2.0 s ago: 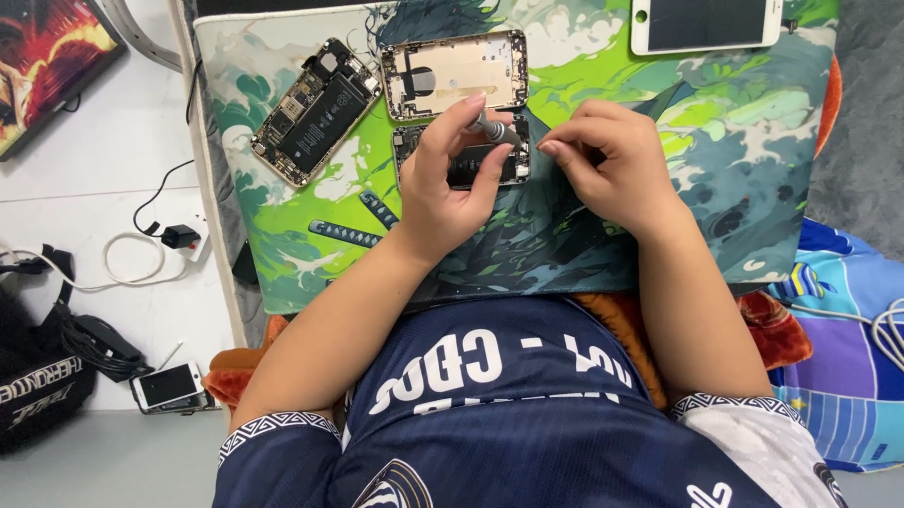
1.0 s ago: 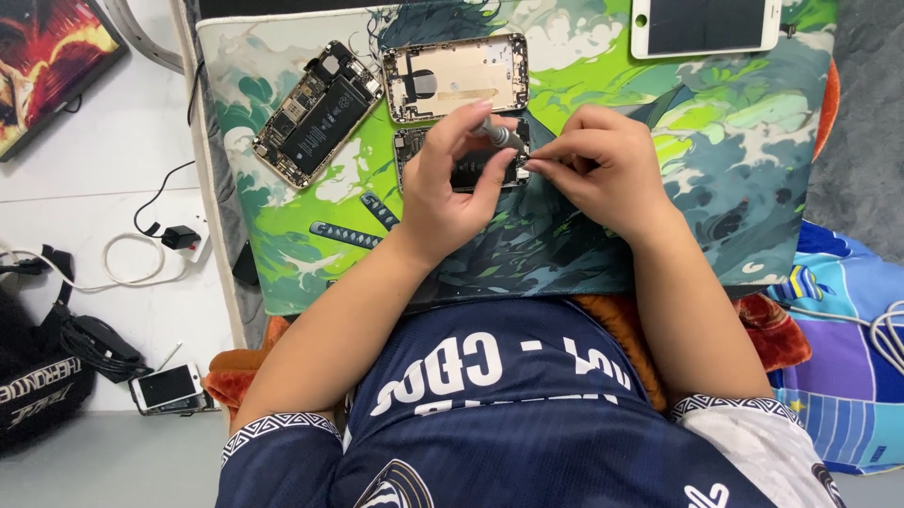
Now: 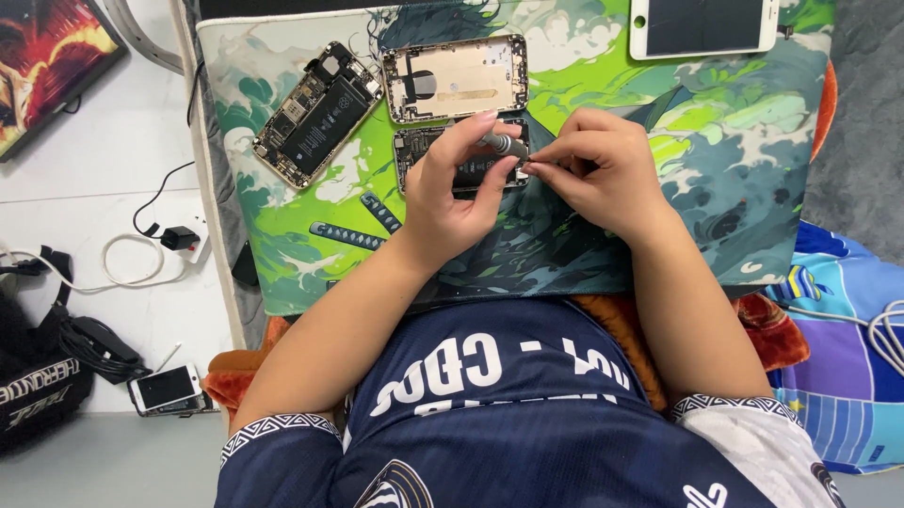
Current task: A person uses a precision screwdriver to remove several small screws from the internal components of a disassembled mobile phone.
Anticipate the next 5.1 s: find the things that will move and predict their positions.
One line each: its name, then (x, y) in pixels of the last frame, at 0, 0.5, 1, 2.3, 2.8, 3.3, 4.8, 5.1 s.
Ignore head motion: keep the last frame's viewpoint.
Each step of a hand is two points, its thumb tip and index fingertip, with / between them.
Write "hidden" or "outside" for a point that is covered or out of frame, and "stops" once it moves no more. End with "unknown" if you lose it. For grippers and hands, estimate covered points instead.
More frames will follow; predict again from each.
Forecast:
silver precision screwdriver: (504, 145) (505, 147) (501, 148) (484, 138) (515, 153) hidden (497, 141) (503, 151)
left hand: (512, 158)/(489, 116) (511, 159)/(485, 116) (510, 158)/(484, 118) (494, 153)/(477, 115) (516, 168)/(518, 135) (495, 191)/(541, 166) (507, 162)/(482, 117) (509, 167)/(504, 129)
right hand: (530, 158)/(534, 157) (531, 157)/(535, 155) (531, 156)/(535, 157) (541, 148)/(555, 146) (536, 151)/(552, 158) (545, 152)/(547, 157) (537, 147)/(542, 150) (540, 148)/(544, 149)

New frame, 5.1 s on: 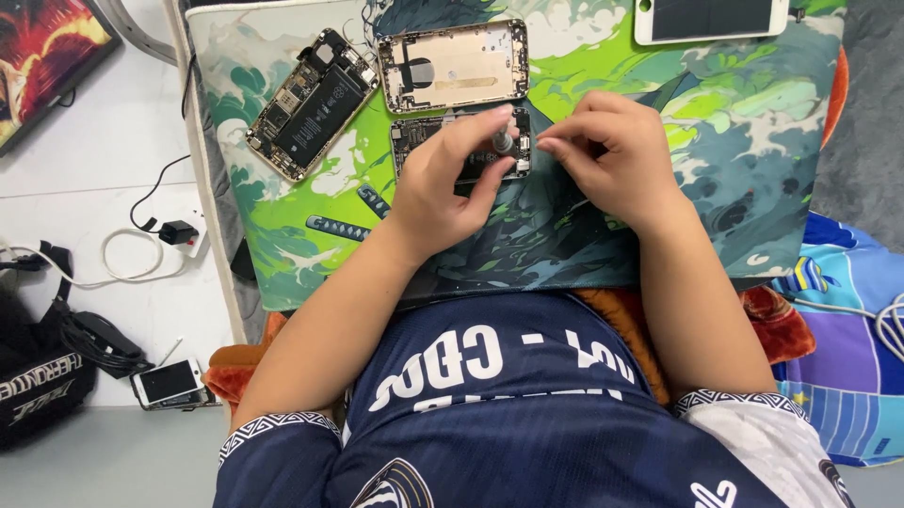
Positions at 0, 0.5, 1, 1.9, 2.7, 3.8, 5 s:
silver precision screwdriver: (503, 141) (517, 154) (514, 150) (507, 142) (508, 143) (506, 127) hidden
left hand: (509, 158)/(503, 119) (516, 168)/(528, 135) (501, 194)/(535, 189) (505, 161)/(504, 125) (509, 162)/(501, 126) (504, 145)/(504, 108) (514, 146)/(537, 118)
right hand: (541, 138)/(545, 140) (532, 147)/(547, 149) (549, 143)/(553, 150) (534, 143)/(543, 144) (527, 152)/(536, 148) (528, 160)/(547, 158) (537, 164)/(547, 165)

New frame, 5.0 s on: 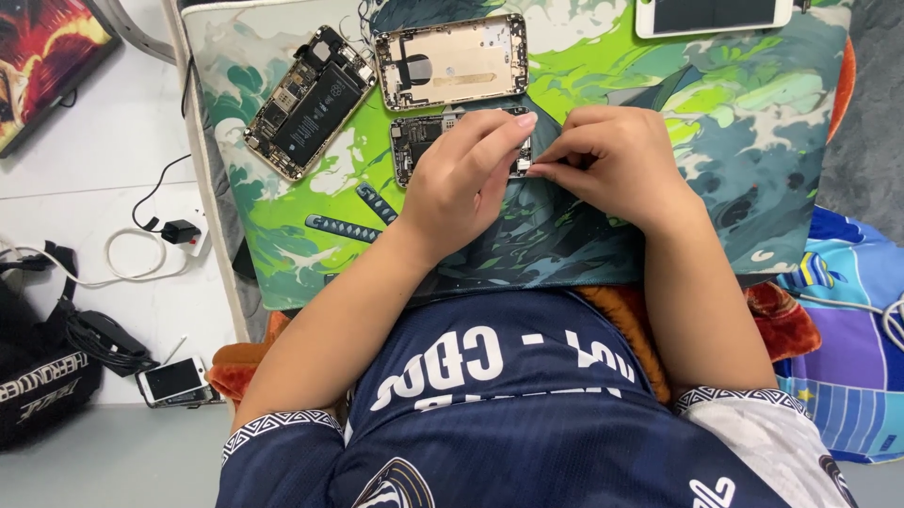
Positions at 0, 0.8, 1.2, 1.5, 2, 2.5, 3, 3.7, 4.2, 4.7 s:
silver precision screwdriver: hidden hidden hidden hidden (512, 132) (508, 131) (496, 140) hidden hidden hidden
left hand: (513, 144)/(536, 115) (505, 173)/(552, 126) (504, 177)/(547, 134) (499, 180)/(549, 128) (513, 142)/(524, 100) (518, 146)/(501, 98) (507, 155)/(503, 106) (525, 187)/(555, 160) (489, 200)/(551, 173) (513, 172)/(529, 144)
right hand: (538, 161)/(547, 162) (530, 166)/(550, 164) (528, 164)/(547, 162) (529, 165)/(551, 165) (529, 166)/(547, 164) (522, 151)/(538, 150) (541, 133)/(543, 137) (548, 147)/(551, 157) (536, 153)/(545, 161) (529, 151)/(545, 158)

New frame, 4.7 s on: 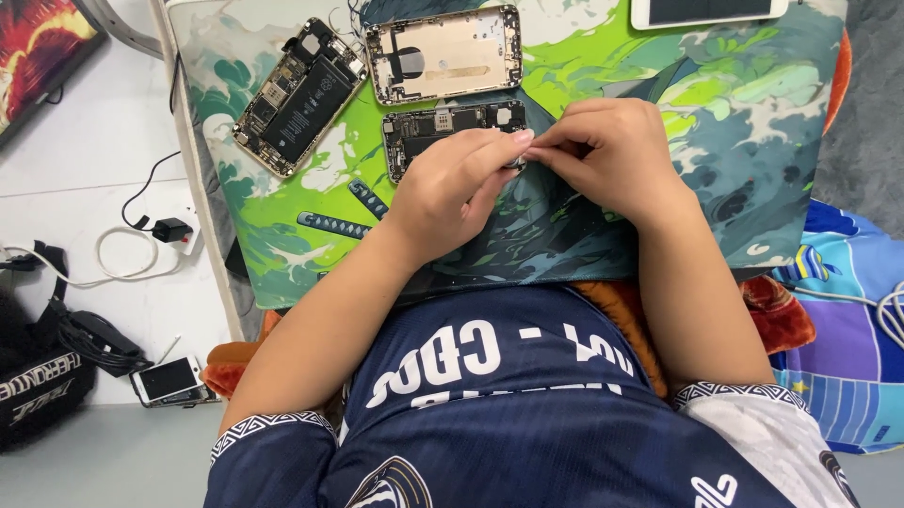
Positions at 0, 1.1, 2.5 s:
silver precision screwdriver: hidden (495, 134) (335, 58)
left hand: (508, 167)/(524, 138) (507, 146)/(475, 98) (349, 66)/(259, 32)
right hand: (524, 145)/(541, 152) (523, 142)/(524, 146) (439, 64)/(453, 55)

